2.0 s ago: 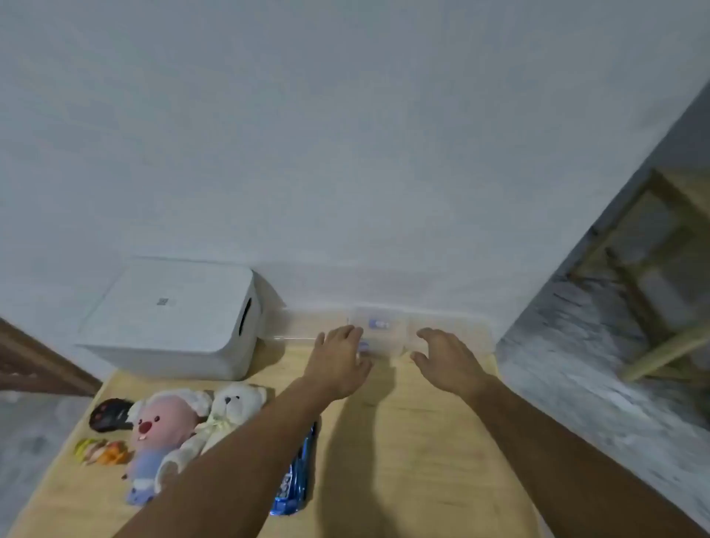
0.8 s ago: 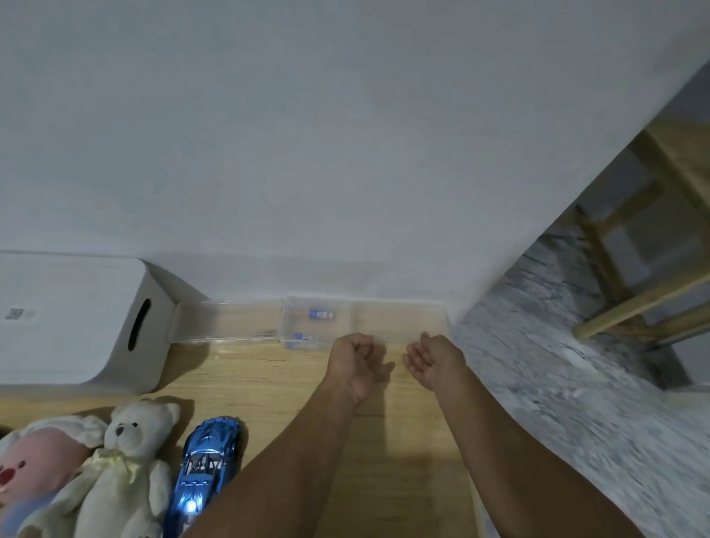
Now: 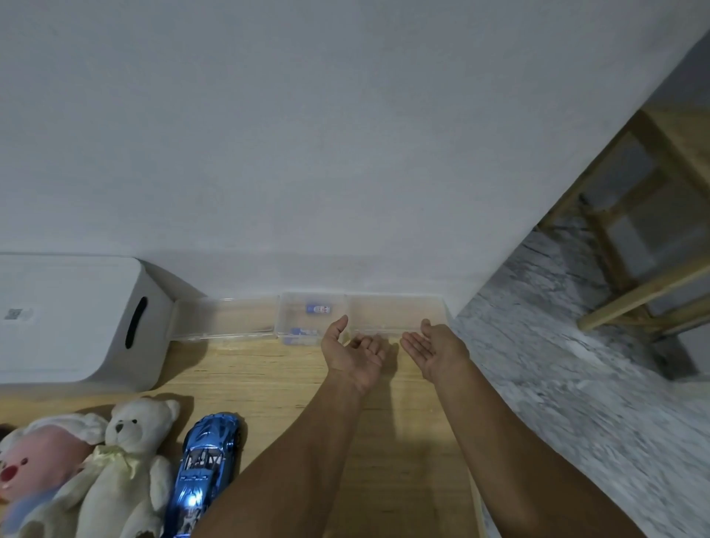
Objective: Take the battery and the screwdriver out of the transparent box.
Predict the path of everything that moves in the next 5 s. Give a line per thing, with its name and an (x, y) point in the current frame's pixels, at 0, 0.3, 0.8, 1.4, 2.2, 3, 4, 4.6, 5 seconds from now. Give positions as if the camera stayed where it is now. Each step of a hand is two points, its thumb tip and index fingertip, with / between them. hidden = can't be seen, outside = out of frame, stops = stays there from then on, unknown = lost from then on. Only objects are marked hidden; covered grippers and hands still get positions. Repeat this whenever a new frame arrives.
small black screwdriver: (257, 332) (257, 332) hidden hidden hidden hidden (235, 332) (231, 318) (267, 353)
left hand: (355, 317)/(362, 329) (349, 319)/(364, 330) (270, 332)/(279, 332) (277, 326)/(297, 333) (189, 337)/(193, 339) (204, 327)/(206, 321) (213, 374)/(207, 325) (212, 377)/(209, 324) (201, 363)/(204, 325)
right hand: (415, 322)/(411, 329) (423, 314)/(412, 319) (320, 330)/(321, 340) (320, 325)/(308, 344) (247, 331)/(247, 344) (247, 326)/(246, 335) (255, 312)/(249, 311) (248, 322)/(238, 321) (280, 355)/(267, 354)

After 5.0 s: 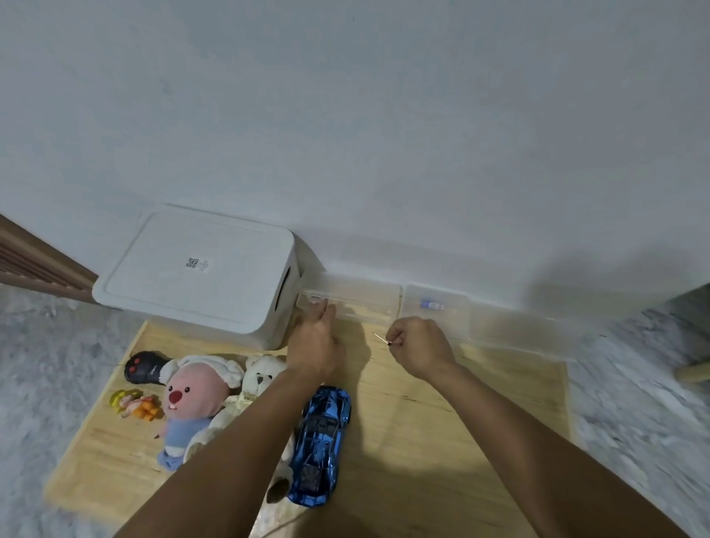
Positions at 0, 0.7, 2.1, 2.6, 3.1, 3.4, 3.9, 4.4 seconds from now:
small black screwdriver: (387, 341) (420, 360) (438, 365) stops
blue and white battery: (432, 305) (432, 305) (431, 304) (424, 306) hidden hidden hidden (437, 330)
blue and white battery: (415, 326) (415, 326) (415, 326) (415, 326) (409, 325) (413, 326) (413, 325) (436, 339)
left hand: (328, 337)/(331, 302) (353, 349)/(362, 304) (392, 359)/(404, 313) (392, 361)/(404, 316) (393, 364)/(403, 318) stops
right hand: (398, 345)/(385, 341) (442, 367)/(427, 357) (445, 324)/(426, 305) (442, 325)/(433, 316) (422, 319)/(402, 318) (418, 317)/(420, 330) (414, 321)/(410, 323) (444, 330)/(439, 340)

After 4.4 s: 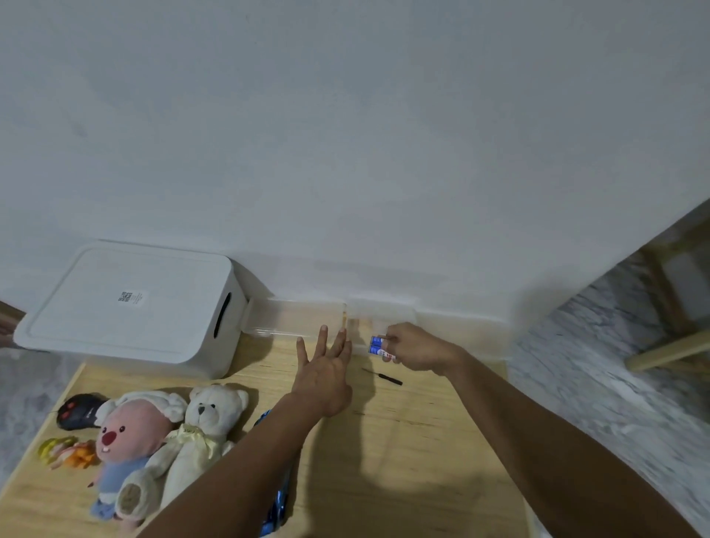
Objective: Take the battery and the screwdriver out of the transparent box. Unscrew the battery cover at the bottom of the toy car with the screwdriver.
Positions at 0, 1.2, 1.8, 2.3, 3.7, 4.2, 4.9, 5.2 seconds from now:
blue toy car: (281, 494) (281, 494) (281, 494) (281, 494) (279, 485) (285, 467) (298, 416) (310, 385)
small black screwdriver: (385, 377) (385, 377) (385, 377) (385, 377) hidden (348, 378) (347, 371) (362, 350)
blue and white battery: (379, 342) (401, 398) stops
blue and white battery: (378, 351) (395, 415) stops
left hand: (342, 382)/(346, 333) (355, 368)/(363, 326) (355, 382)/(362, 335) (355, 378)/(363, 334) (292, 416)/(275, 404) (296, 444)/(259, 416) (314, 388)/(281, 391) (292, 358)/(302, 361)
right hand: (384, 341)/(381, 351) (414, 415)/(411, 382) (418, 422)/(413, 382) (416, 418)/(418, 382) (397, 373)/(386, 366) (370, 383)/(358, 384) (357, 371)/(344, 374) (362, 352)/(363, 342)

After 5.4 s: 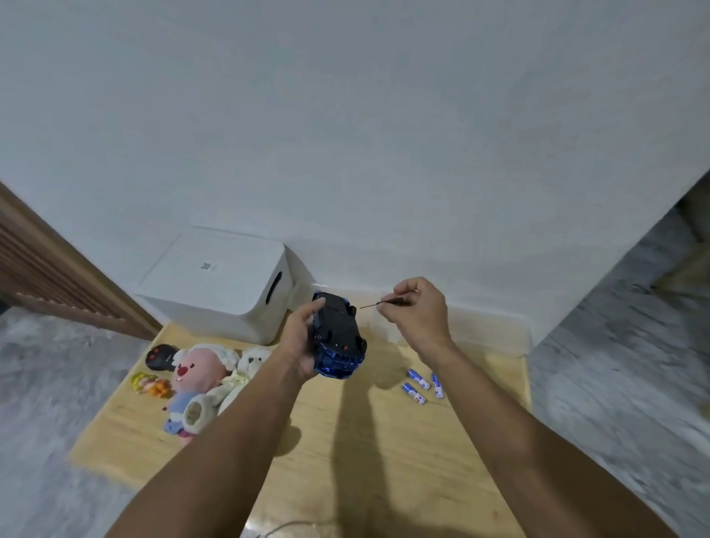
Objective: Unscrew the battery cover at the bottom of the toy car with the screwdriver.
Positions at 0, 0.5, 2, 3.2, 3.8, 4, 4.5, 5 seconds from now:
blue toy car: (336, 335) (347, 311) (324, 266) (332, 267) stops
small black screwdriver: (384, 302) (388, 271) (354, 213) (361, 213) (357, 214) (358, 218) stops
black battery cover: (337, 331) (353, 307) (344, 263) (350, 263) stops
left hand: (330, 306)/(348, 315) (343, 290)/(348, 274) (331, 241)/(322, 208) (338, 243)/(328, 209) (339, 244)/(331, 213) (339, 245)/(331, 213) (339, 245)/(330, 214) (344, 248)/(331, 217)
right hand: (382, 308)/(394, 295) (389, 273)/(392, 256) (360, 216)/(357, 197) (370, 209)/(366, 193) (359, 209)/(361, 198) (367, 210)/(364, 198) stops

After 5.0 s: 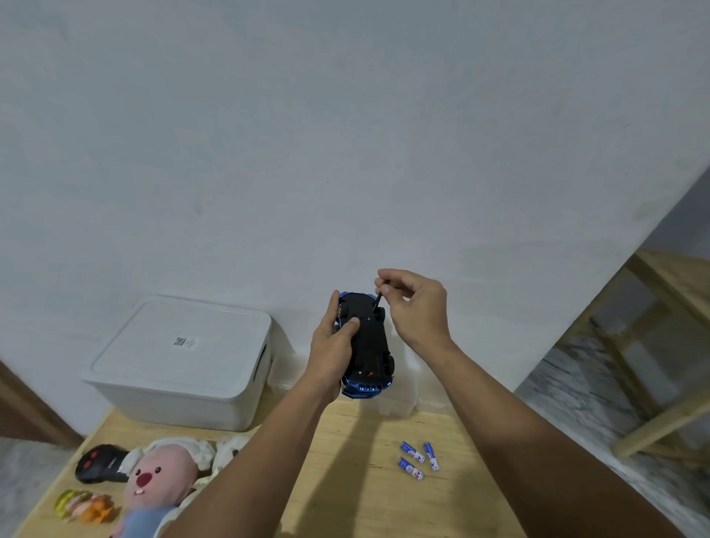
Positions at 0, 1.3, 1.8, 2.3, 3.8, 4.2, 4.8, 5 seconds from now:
blue toy car: (365, 345) (368, 352) (367, 371) (361, 394) (332, 437) (337, 439) (346, 443) (342, 445)
small black screwdriver: (379, 296) (402, 319) hidden hidden (382, 471) (385, 478) stops
black battery cover: (367, 338) (371, 346) (370, 368) (363, 391) (334, 431) (338, 433) (346, 436) (346, 437)
left hand: (359, 321)/(341, 290) (363, 327)/(346, 294) (364, 343)/(349, 309) (355, 369)/(342, 336) (316, 416)/(316, 384) (321, 421)/(321, 386) (331, 421)/(333, 384) (328, 424)/(327, 391)
right hand: (385, 286)/(379, 273) (380, 319)/(375, 320) (380, 339)/(377, 340) (371, 364)/(367, 368) (374, 457)/(378, 451) (385, 445)/(383, 440) (349, 419)/(343, 410) (351, 423)/(351, 415)

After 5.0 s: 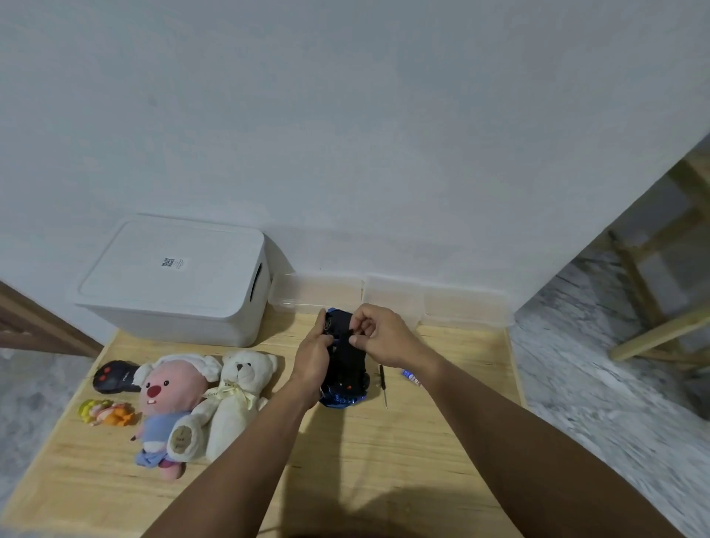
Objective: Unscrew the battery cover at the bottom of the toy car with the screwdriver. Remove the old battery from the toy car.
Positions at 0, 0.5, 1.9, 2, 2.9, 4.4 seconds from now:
blue toy car: (344, 359) (316, 348) (358, 342) (358, 342) (369, 349) (361, 339)
blue and white battery: hidden (315, 332) (361, 328) (361, 328) (370, 342) (383, 310)
blue and white battery: hidden (316, 340) (361, 338) (362, 339) (371, 346) (366, 323)
blue and white battery: hidden (317, 348) (362, 347) (361, 348) (375, 352) (364, 338)
left hand: (329, 340)/(327, 309) (298, 334)/(299, 303) (348, 329)/(346, 302) (348, 329)/(346, 302) (362, 358)/(355, 300) (365, 358)/(340, 289)
right hand: (352, 339)/(352, 331) (367, 361)/(368, 354) (370, 326)/(372, 329) (369, 323)/(375, 326) (364, 335)/(357, 332) (362, 316)/(358, 310)

